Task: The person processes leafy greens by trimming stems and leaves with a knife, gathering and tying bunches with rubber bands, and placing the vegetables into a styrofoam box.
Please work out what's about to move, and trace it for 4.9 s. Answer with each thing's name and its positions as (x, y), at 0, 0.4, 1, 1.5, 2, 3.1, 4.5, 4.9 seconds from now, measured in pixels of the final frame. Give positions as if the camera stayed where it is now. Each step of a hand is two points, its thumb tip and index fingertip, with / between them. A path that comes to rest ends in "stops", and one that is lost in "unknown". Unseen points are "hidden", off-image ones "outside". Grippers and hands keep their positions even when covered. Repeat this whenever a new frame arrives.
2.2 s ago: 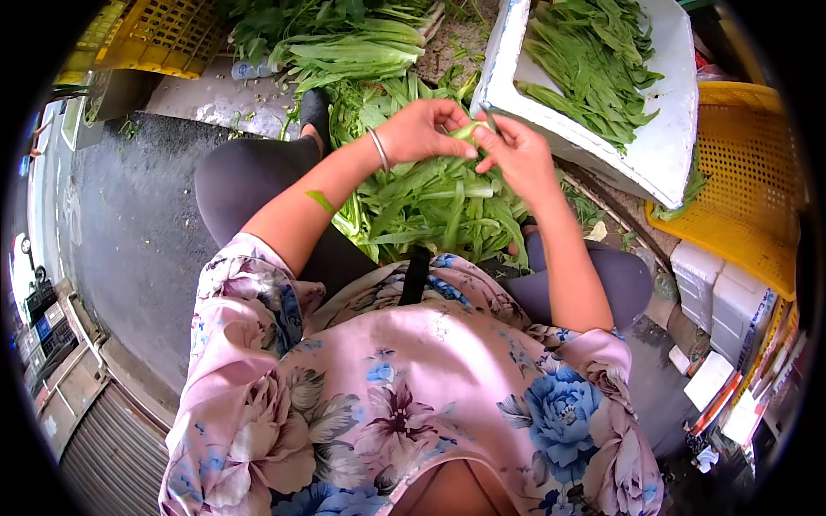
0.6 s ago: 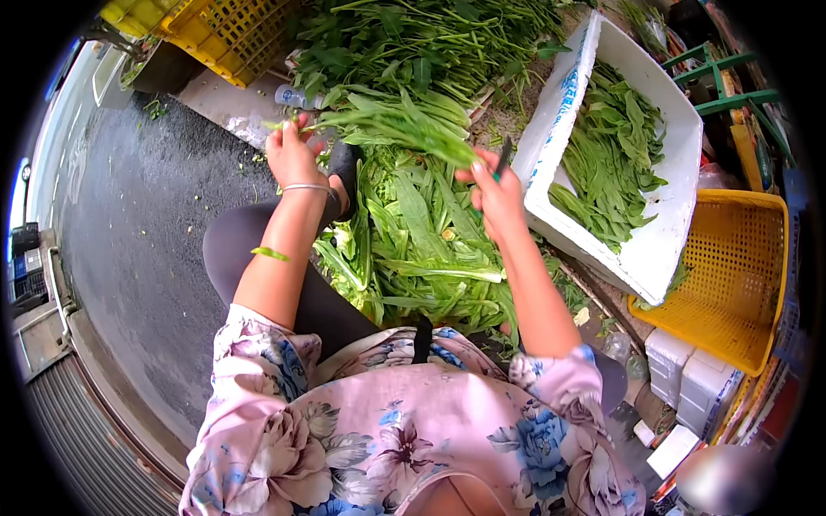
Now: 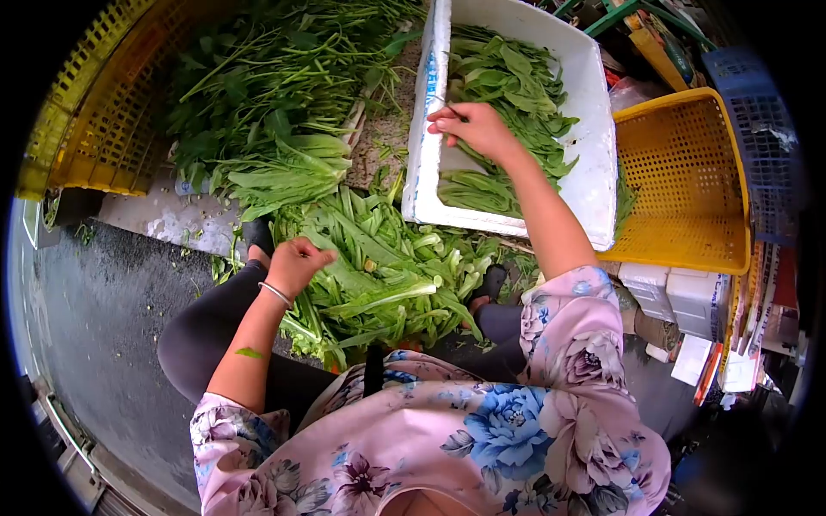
small knife with green handle: (453, 112) (477, 150) (525, 238) (436, 251) (434, 254) (441, 230) hidden hidden
long-leaf lettuce head: (480, 193) (482, 194) (483, 268) (407, 307) (389, 307) (373, 203) hidden hidden
left hand: (332, 253)/(320, 261) (362, 262)/(349, 250) (400, 247)/(404, 234) (404, 265)/(402, 255) (392, 270)/(400, 264) (368, 248)/(381, 253) (371, 232)/(377, 231) (372, 232)/(377, 230)
right hand: (440, 122)/(432, 119) (482, 182)/(477, 172) (493, 259)/(493, 240) (444, 265)/(434, 246) (442, 262)/(431, 270) (419, 244)/(416, 224) (483, 216)/(479, 189) (490, 208)/(482, 190)

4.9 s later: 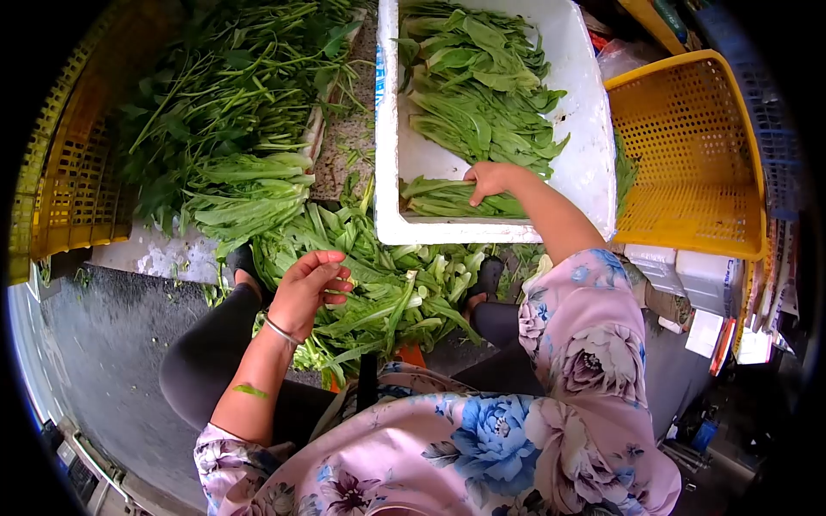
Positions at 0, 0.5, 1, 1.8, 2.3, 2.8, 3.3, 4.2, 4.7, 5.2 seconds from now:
small knife with green handle: hidden (613, 161) (401, 315) (374, 288) (399, 285) (392, 298) (398, 288) (492, 241) (483, 269) (460, 281)
long-leaf lettuce head: (454, 197) (560, 161) (365, 352) (353, 348) (359, 350) (358, 346) (356, 351) (389, 328) (327, 296) (309, 318)
left hand: (334, 264)/(341, 259) (333, 261)/(341, 255) (331, 293)/(332, 254) (371, 316)/(366, 293) (380, 319)/(359, 291) (371, 300)/(365, 285) (377, 309)/(373, 294) (312, 267)/(303, 264) (404, 360)/(392, 308) (350, 311)/(360, 300)
right hand: (473, 205)/(464, 184) (584, 198)/(568, 162) (381, 347)/(379, 313) (376, 300)/(370, 278) (381, 304)/(381, 283) (378, 313)/(384, 265) (385, 299)/(384, 264) (461, 243)/(459, 242) (466, 253)/(456, 259) (407, 294)/(410, 288)

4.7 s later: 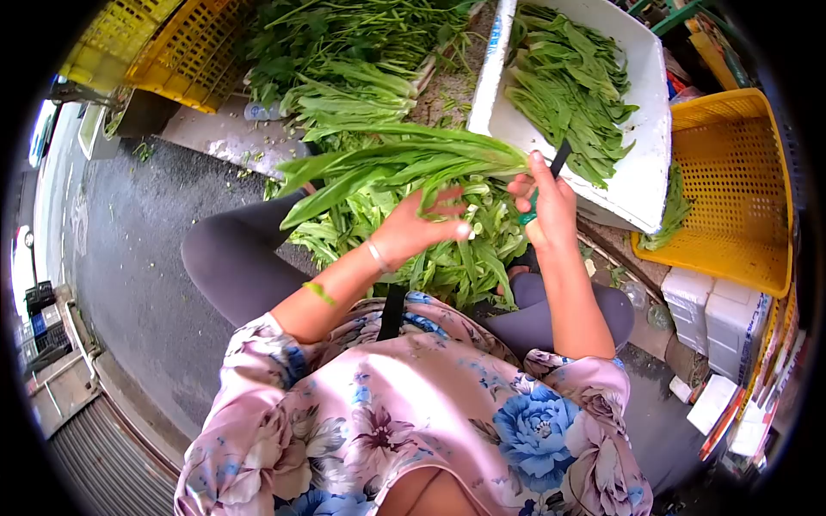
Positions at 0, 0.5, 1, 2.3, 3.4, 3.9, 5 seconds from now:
small knife with green handle: (549, 177) (527, 182) (506, 188) hidden hidden (471, 228) hidden
long-leaf lettuce head: (413, 160) (385, 180) (384, 170) (373, 180) (364, 201) (335, 134) (340, 104)
left hand: (464, 224)/(463, 192) (427, 180)/(435, 181) (417, 168)/(424, 167) (413, 200)/(416, 184) (405, 210)/(412, 192) (359, 130)/(363, 132) (400, 99)/(401, 105)
right hand: (538, 155)/(528, 166) (479, 186)/(480, 188) (480, 188)/(478, 192) (458, 197)/(460, 186) (452, 204)/(458, 201) (471, 241)/(482, 213) (556, 145)/(551, 137)

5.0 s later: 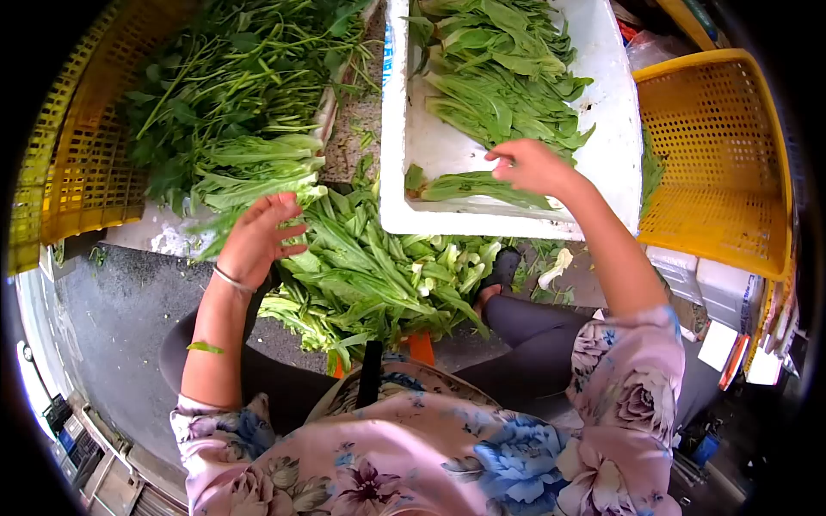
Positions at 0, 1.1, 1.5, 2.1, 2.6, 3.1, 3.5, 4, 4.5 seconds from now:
small knife with green handle: hidden hidden hidden (408, 291) (418, 287) (455, 314) (447, 269) (448, 276) hidden
long-leaf lettuce head: (232, 222) (275, 275) stops
long-leaf lettuce head: (480, 188) (430, 292) (356, 322) (367, 316) (369, 319) (360, 317) (360, 269) (337, 267) (343, 273)
left hand: (287, 202)/(295, 198) (352, 329)/(363, 302) (362, 305)/(346, 291) (375, 319)/(362, 299) (376, 323)/(371, 306) (356, 291)/(355, 286) (387, 338)/(373, 336) (355, 297)/(361, 289) (371, 306)/(359, 292)
right hand: (498, 175)/(491, 162) (482, 344)/(494, 333) (380, 350)/(388, 334) (392, 322)/(395, 284) (407, 308)/(396, 294) (425, 284)/(426, 281) (410, 290)/(404, 273) (402, 310)/(401, 287) (406, 299)/(407, 290)

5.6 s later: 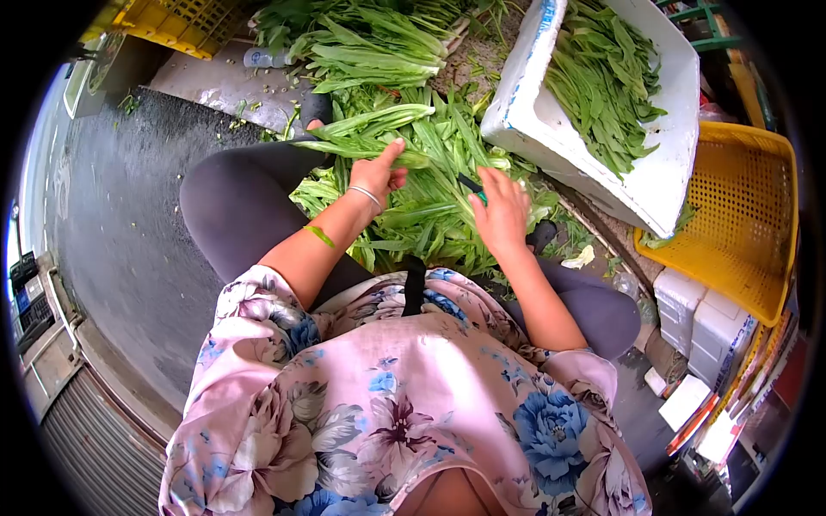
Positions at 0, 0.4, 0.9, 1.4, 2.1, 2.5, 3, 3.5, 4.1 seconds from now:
long-leaf lettuce head: (377, 121) (359, 121) (364, 94) hidden hidden hidden hidden hidden hidden
long-leaf lettuce head: (368, 150) (357, 147) (347, 140) (368, 80) hidden hidden hidden hidden hidden
bunch of trimmed lettuce: (378, 52) (378, 52) (378, 52) (372, 59) (363, 69) (359, 74) (364, 44) (618, 107) (577, 122)
left hand: (400, 141)/(396, 150) (389, 133)/(389, 147) (384, 131)/(387, 141) (399, 60)/(398, 83) (383, 49)/(370, 94) (372, 83)/(383, 75) (405, 93)/(413, 68) (606, 149)/(623, 109) (541, 144)/(567, 112)
right hand: (473, 197)/(484, 165) (421, 115)/(414, 97) (434, 111)/(431, 94) (430, 48)/(432, 32) (382, 50)/(419, 39) (365, 70)/(400, 68) (415, 91)/(436, 41) (615, 167)/(605, 142) (576, 139)/(570, 121)

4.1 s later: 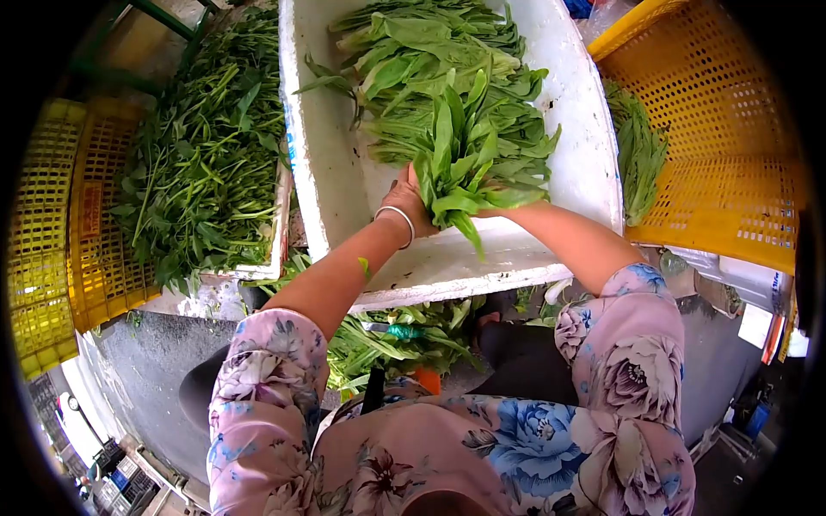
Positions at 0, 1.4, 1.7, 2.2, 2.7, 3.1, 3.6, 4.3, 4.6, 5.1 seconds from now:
bunch of trimmed lettuce: (462, 157) (209, 405) (223, 411) (227, 396) (215, 406) (258, 405) (267, 418) (268, 419) (258, 411) (226, 399)
left hand: (428, 227)/(432, 171) (251, 443)/(242, 416) (264, 447)/(252, 423) (266, 427)/(262, 415) (283, 436)/(213, 413) (279, 437)/(230, 405) (289, 448)/(244, 426) (305, 452)/(243, 428) (283, 434)/(244, 408) (265, 427)/(219, 398)
right hand: (446, 213)/(433, 190) (263, 448)/(206, 383) (277, 444)/(217, 386) (293, 430)/(227, 380) (287, 433)/(251, 393) (229, 418)/(234, 355) (296, 430)/(278, 381) (277, 436)/(265, 412) (274, 432)/(276, 394) (625, 300)/(625, 296)

